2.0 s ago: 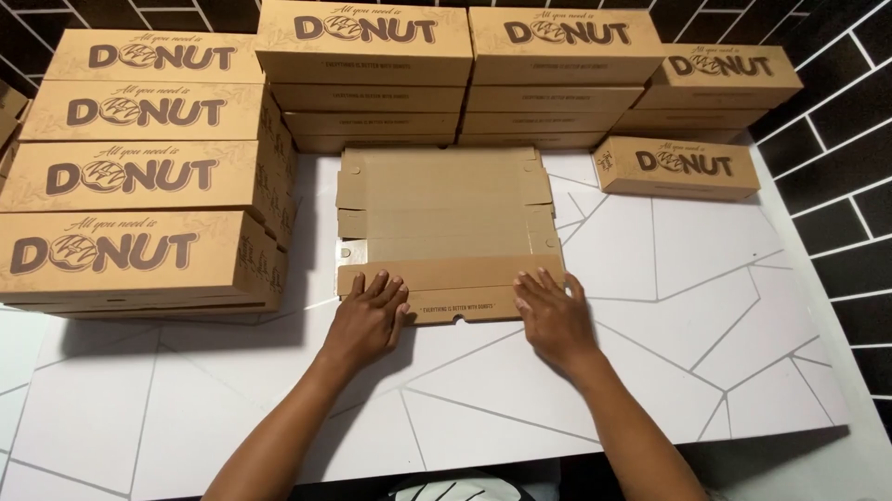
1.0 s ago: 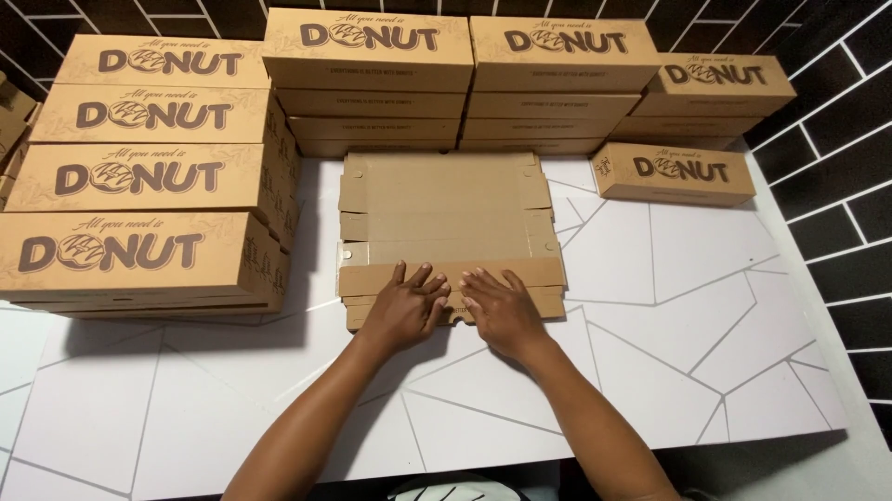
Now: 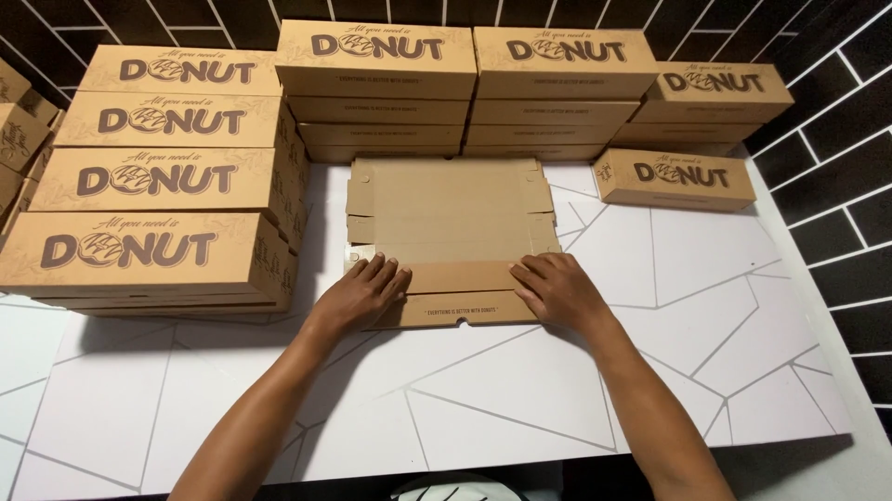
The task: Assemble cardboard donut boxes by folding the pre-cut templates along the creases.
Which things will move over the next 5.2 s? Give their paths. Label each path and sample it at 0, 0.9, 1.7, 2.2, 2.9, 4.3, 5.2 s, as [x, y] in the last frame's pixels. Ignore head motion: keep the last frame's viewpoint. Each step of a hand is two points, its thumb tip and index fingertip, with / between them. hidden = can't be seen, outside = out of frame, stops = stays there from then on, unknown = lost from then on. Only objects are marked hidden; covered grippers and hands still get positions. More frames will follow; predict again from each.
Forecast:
flat cardboard donut box template: [452, 230] [452, 237] [452, 244] [449, 247] [451, 254] [448, 266] [448, 267]
left hand: [401, 293]/[406, 270] [403, 238]/[388, 241] [430, 285]/[417, 245] [418, 279]/[416, 249] [434, 239]/[441, 205] [388, 244]/[391, 222] [416, 242]/[411, 221]
right hand: [515, 292]/[511, 271] [520, 234]/[509, 227] [501, 280]/[506, 249] [503, 275]/[499, 254] [485, 251]/[492, 217] [509, 242]/[507, 224] [477, 257]/[486, 230]

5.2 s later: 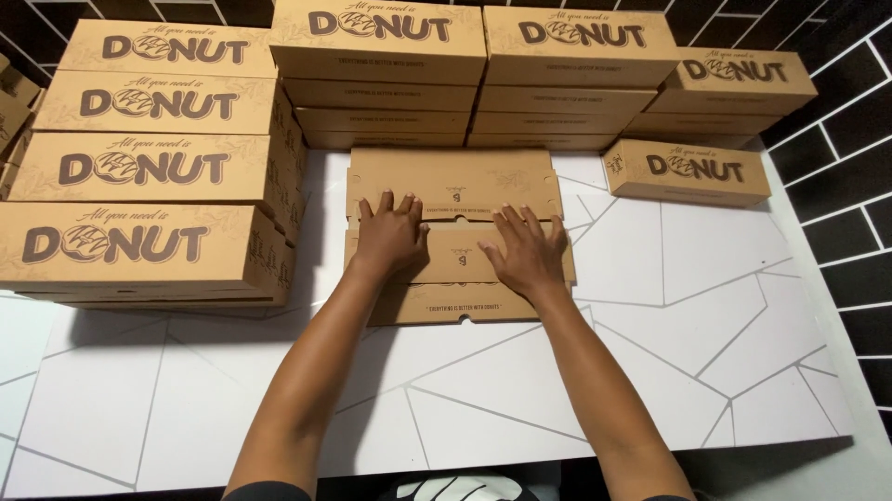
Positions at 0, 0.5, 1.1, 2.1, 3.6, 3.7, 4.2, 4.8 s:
flat cardboard donut box template: [456, 252] [463, 230] [460, 249] [450, 263] [457, 263] [457, 263] [459, 261] [455, 229]
left hand: [423, 226]/[417, 204] [409, 182]/[412, 182] [428, 246]/[430, 245] [410, 266]/[403, 238] [392, 320]/[372, 246] [391, 320]/[377, 249] [380, 223]/[367, 198] [410, 322]/[419, 290]
right hand: [486, 242]/[495, 215] [492, 269]/[496, 261] [458, 320]/[473, 282] [500, 265]/[505, 240] [534, 302]/[555, 250] [538, 311]/[551, 257] [562, 261]/[603, 237] [542, 297]/[535, 293]

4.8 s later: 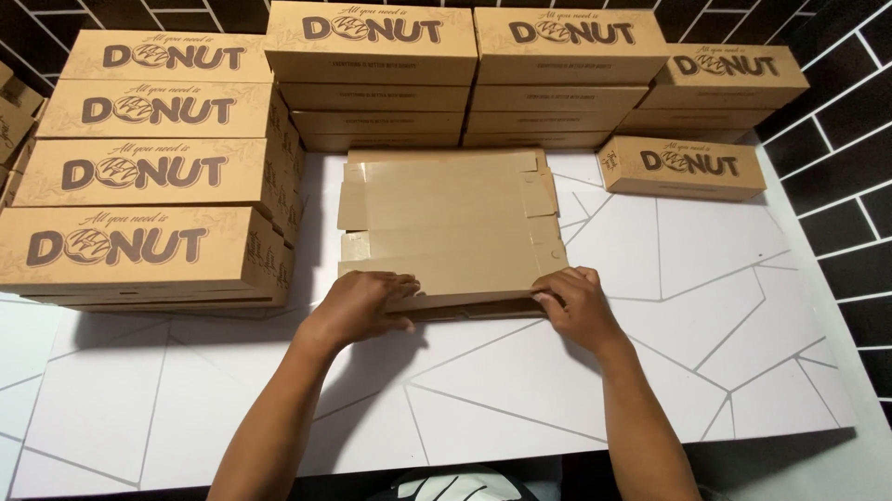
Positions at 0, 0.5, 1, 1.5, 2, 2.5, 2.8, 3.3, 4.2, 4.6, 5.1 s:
left hand: [407, 324]/[416, 292] [420, 308]/[417, 293] [427, 303]/[405, 257] [438, 294]/[418, 245] [436, 292]/[418, 245] [435, 291]/[416, 243] [435, 292]/[416, 243] [436, 294]/[418, 244] [433, 305]/[421, 245] [443, 311]/[419, 237] [446, 309]/[422, 236]
right hand: [539, 297]/[533, 293] [526, 312]/[527, 302] [541, 300]/[568, 280] [513, 311]/[529, 287] [510, 317]/[525, 290] [519, 297]/[524, 279] [528, 299]/[528, 288] [523, 286]/[568, 253] [511, 261]/[517, 238] stops

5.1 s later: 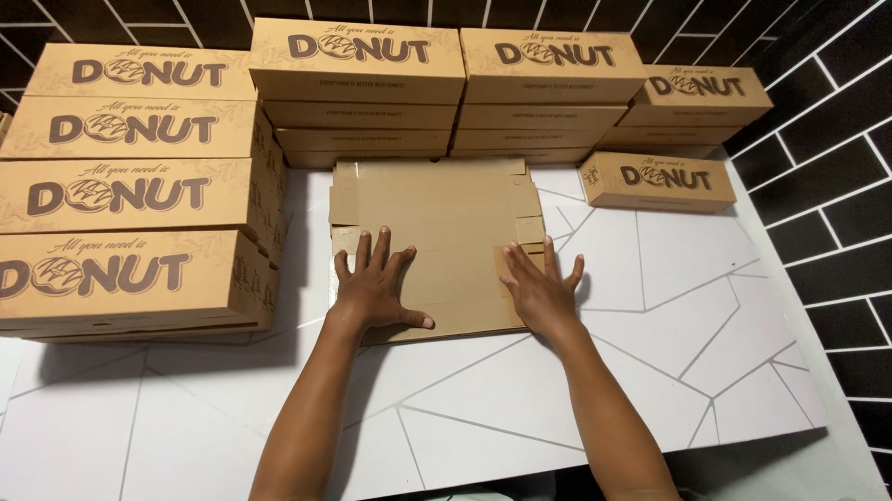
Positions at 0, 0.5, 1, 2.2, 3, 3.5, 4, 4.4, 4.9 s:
flat cardboard donut box template: [436, 246] [434, 246] [434, 247] [438, 265] [439, 277] stops
left hand: [437, 327]/[410, 252] [436, 326]/[409, 251] [436, 327]/[409, 252] [421, 301]/[395, 244] [422, 318]/[396, 254] stops
right hand: [505, 275]/[508, 252] [501, 265]/[532, 229] [497, 243]/[505, 221] [501, 277]/[510, 257] [510, 256]/[536, 227] [509, 230]/[525, 204] [514, 204]/[503, 203] [491, 230]/[501, 210] [503, 224]/[503, 208]

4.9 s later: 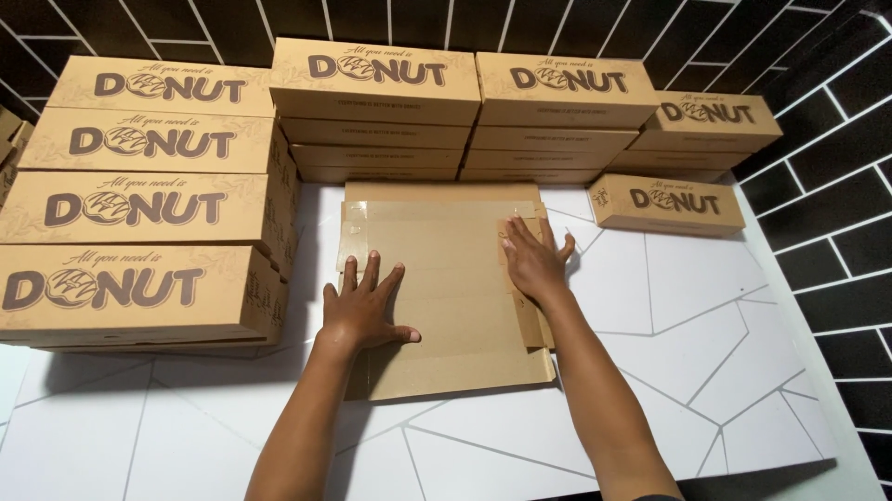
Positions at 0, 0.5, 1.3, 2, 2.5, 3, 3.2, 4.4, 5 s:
flat cardboard donut box template: [445, 295] [445, 295] [445, 294] [444, 297] [440, 280] [446, 273] stops
left hand: [423, 335]/[400, 268] [422, 335]/[401, 269] [422, 336]/[400, 268] [421, 339]/[399, 271] [421, 322]/[401, 259] [384, 319]/[389, 276] [364, 380]/[381, 317] [399, 332]/[393, 300] [395, 337]/[348, 296]
right hand: [508, 242]/[509, 226] [509, 243]/[509, 228] [504, 234]/[508, 204] [502, 231]/[504, 214] [542, 265]/[527, 253] [501, 301]/[514, 273] stops

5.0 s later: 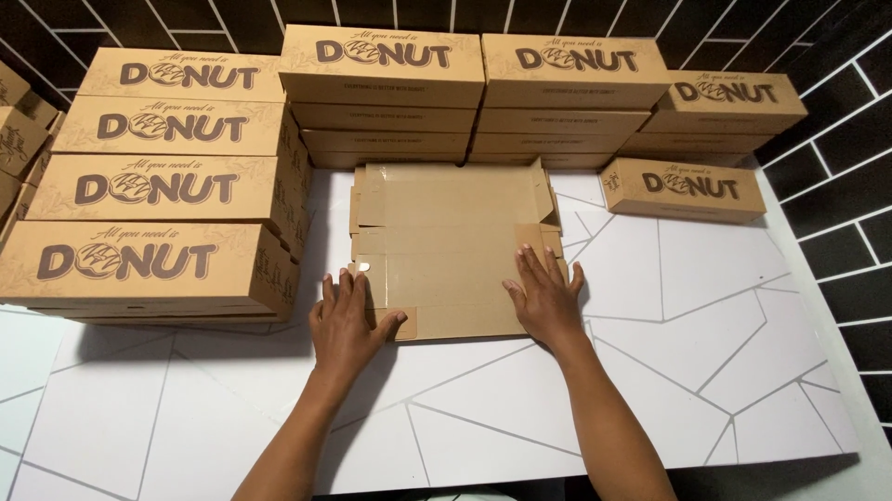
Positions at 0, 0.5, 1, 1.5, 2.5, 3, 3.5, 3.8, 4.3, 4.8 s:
left hand: [403, 316]/[359, 276] [403, 314]/[352, 276] [415, 316]/[392, 264] [413, 316]/[403, 279] [409, 311]/[387, 285] [393, 276]/[378, 250] [411, 264]/[396, 241] [422, 261]/[396, 233] [417, 272]/[399, 246] [403, 245]/[389, 229]

